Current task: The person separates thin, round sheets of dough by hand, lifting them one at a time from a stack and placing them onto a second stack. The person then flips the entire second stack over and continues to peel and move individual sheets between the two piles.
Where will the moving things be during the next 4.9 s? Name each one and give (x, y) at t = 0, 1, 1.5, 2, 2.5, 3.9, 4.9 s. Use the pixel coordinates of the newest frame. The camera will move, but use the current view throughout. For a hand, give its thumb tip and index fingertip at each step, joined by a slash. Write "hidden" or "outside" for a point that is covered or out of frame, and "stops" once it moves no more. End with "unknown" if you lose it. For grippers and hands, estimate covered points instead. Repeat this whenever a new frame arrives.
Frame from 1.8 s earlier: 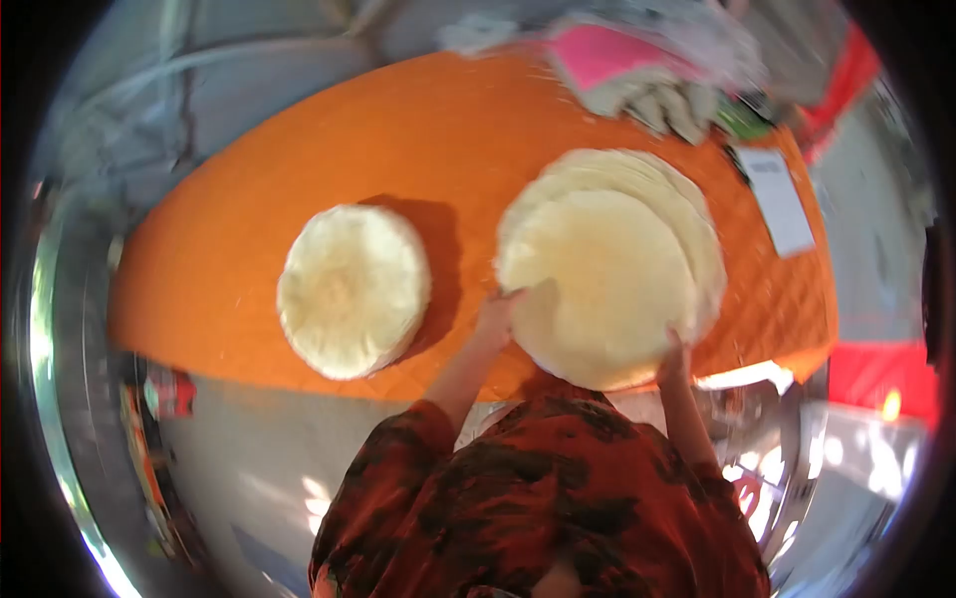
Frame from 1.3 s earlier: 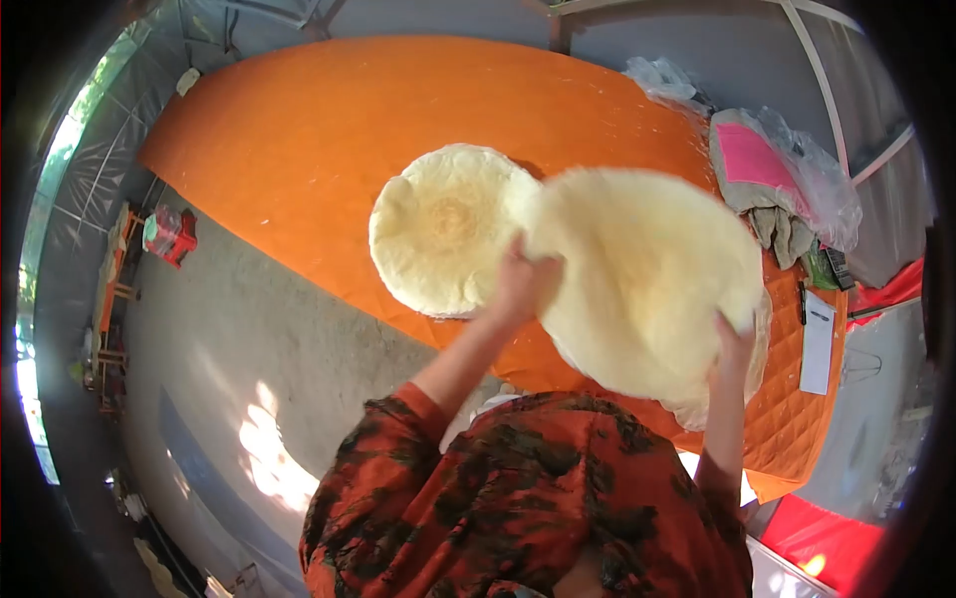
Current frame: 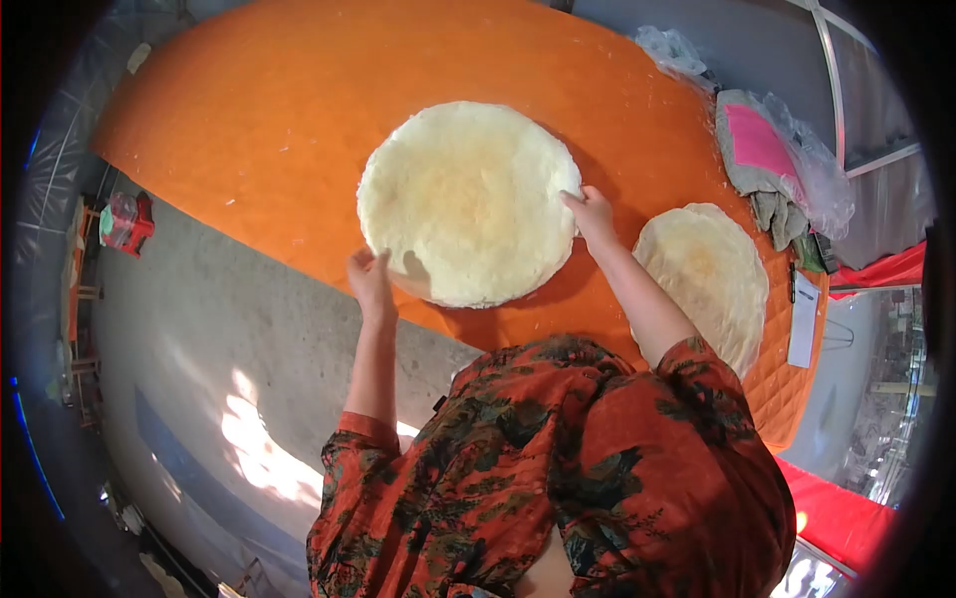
left hand: (382, 253)/(366, 249) (414, 206)/(387, 179) (507, 244)/(509, 224) (637, 307)/(631, 295) (654, 323)/(650, 315) (652, 321)/(654, 319) (696, 311)/(706, 324)
right hand: (567, 195)/(576, 191) (523, 183)/(539, 150) (671, 318)/(685, 305) (648, 360)/(671, 332) (667, 350)/(670, 343) (669, 344)/(678, 332) (705, 367)/(721, 339)

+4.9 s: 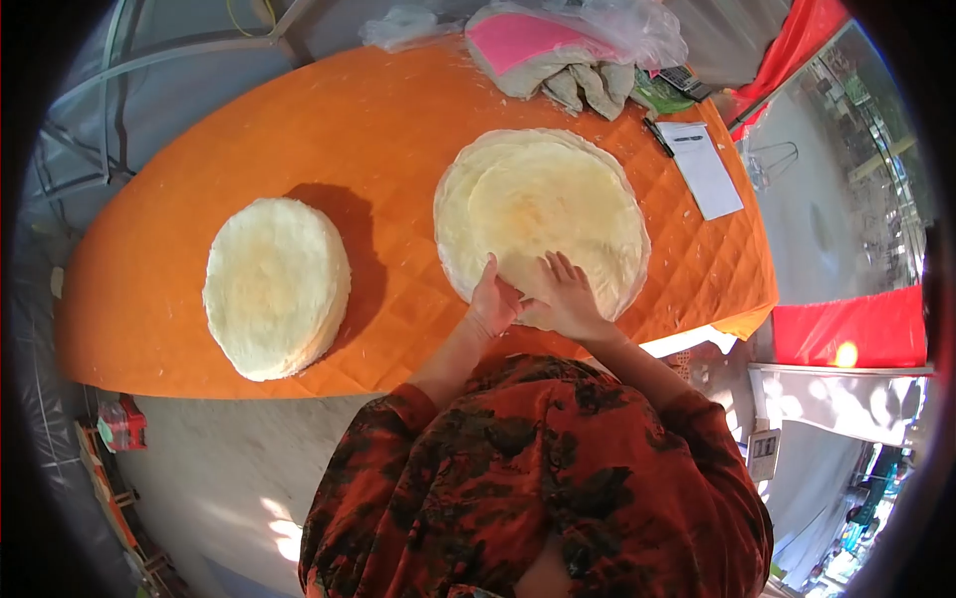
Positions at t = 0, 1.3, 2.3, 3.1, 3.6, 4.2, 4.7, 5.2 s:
left hand: (489, 254)/(523, 255) (485, 246)/(476, 247) (505, 299)/(502, 291) (511, 290)/(511, 284) (468, 292)/(462, 286) (469, 272)/(471, 268) (476, 273)/(457, 263) (483, 265)/(485, 265)
right hand: (545, 301)/(543, 261) (553, 297)/(546, 272) (572, 291)/(565, 284) (607, 204)/(613, 206) (536, 269)/(533, 266) (507, 294)/(517, 281) (572, 167)/(566, 167) (515, 268)/(518, 262)

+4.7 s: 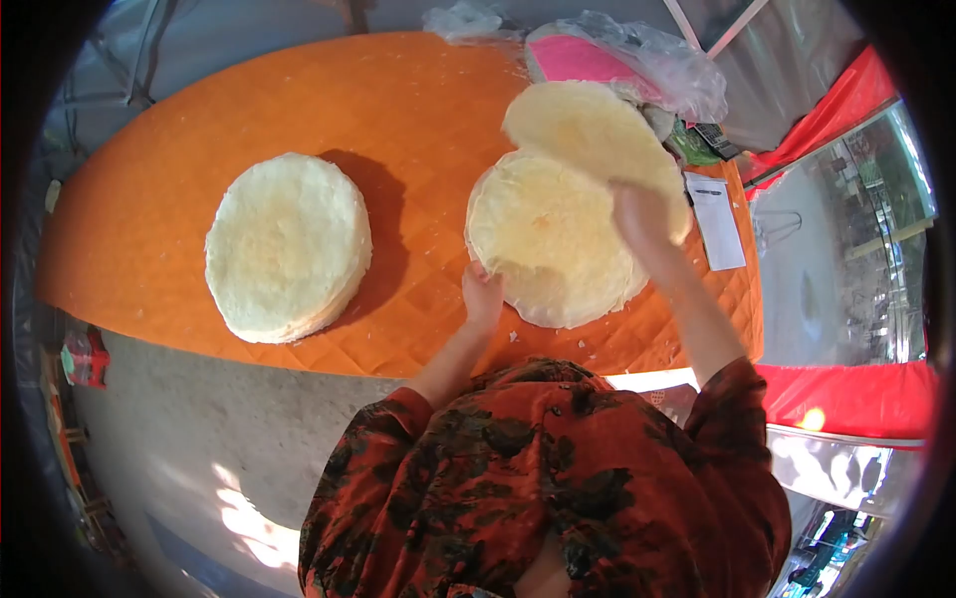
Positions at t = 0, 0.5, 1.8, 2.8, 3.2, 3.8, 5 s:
stack of thin round dough sheets: (556, 232) (560, 226) (557, 220) (558, 224) (568, 225) (585, 227) (581, 220)
left hand: (500, 276)/(482, 263) (512, 270)/(513, 270) (507, 258)/(509, 256) (493, 270)/(492, 265) (508, 252)/(511, 247) (525, 265)/(525, 260) (535, 260)/(540, 257)
right hand: (622, 197)/(615, 195) (543, 279)/(545, 274) (533, 278)/(537, 260) (548, 269)/(547, 263) (562, 230)/(562, 222) (589, 269)/(582, 265) (548, 269)/(556, 259)

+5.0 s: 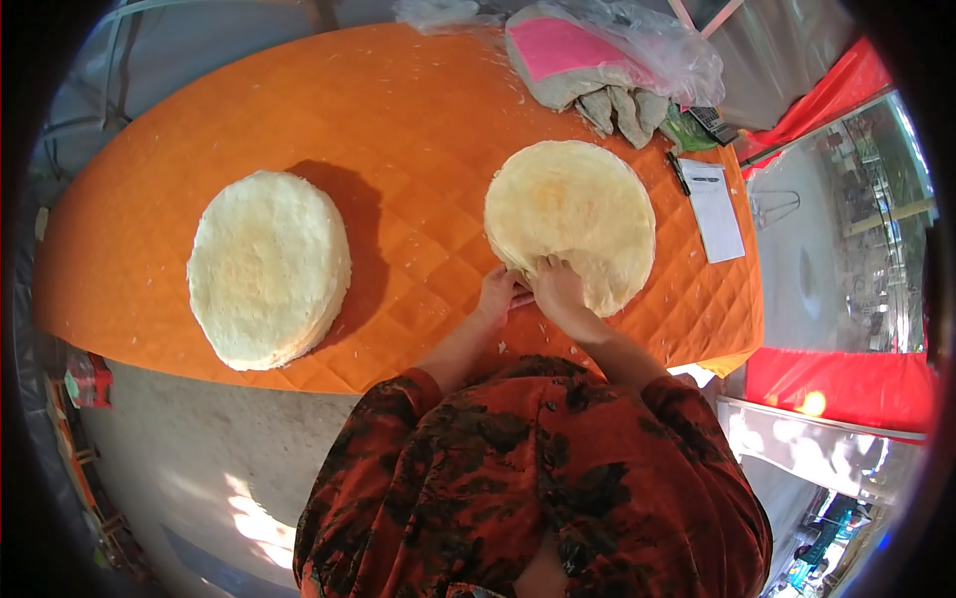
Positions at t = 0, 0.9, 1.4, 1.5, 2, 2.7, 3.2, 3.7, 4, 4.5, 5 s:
stack of thin round dough sheets: (569, 224) (560, 226) (565, 219) (565, 220) (564, 228) (565, 209) (530, 248) (535, 247) (550, 249) (550, 250) (557, 262)
left hand: (521, 269)/(526, 265) (520, 273)/(523, 274) (520, 273)/(527, 271) (524, 271)/(531, 268) (519, 279)/(527, 275) (453, 252)/(469, 235) (447, 253)/(442, 260) (459, 259)/(454, 256) (469, 241)/(471, 240) (470, 220)/(467, 226) (484, 255)/(461, 249)
right hand: (535, 278)/(543, 266) (659, 173)/(648, 162) (552, 277)/(550, 269) (552, 278)/(550, 269) (546, 298)/(545, 275) (664, 174)/(650, 132) (615, 245)/(602, 242) (612, 269)/(602, 266) (631, 266)/(619, 271) (620, 271)/(615, 275) (630, 275)/(625, 273)

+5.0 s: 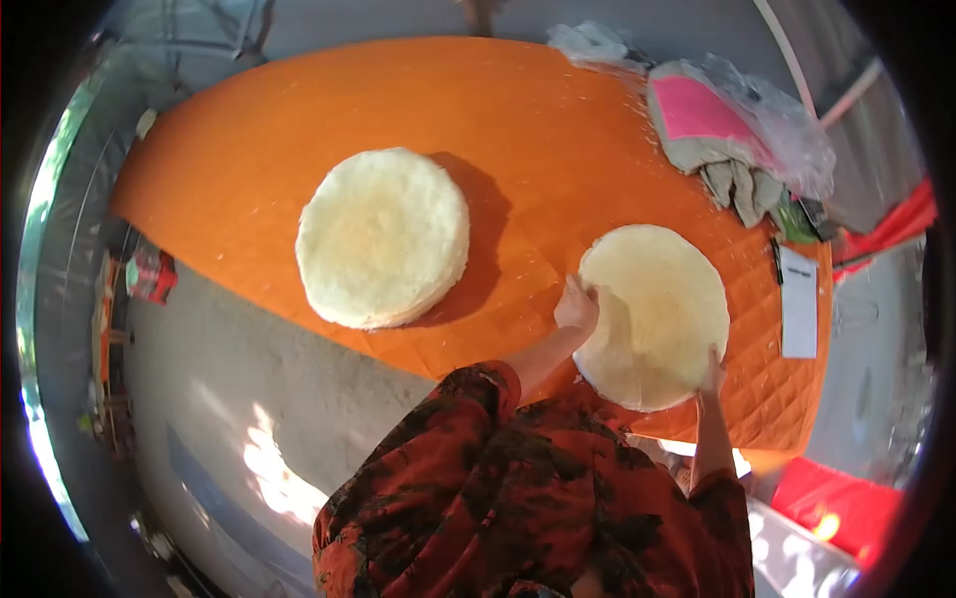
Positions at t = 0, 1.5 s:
stack of thin round dough sheets: (651, 315) (374, 236)
left hand: (590, 289)/(571, 278) (316, 267)/(306, 272)
right hand: (711, 347)/(707, 344) (451, 241)/(470, 254)

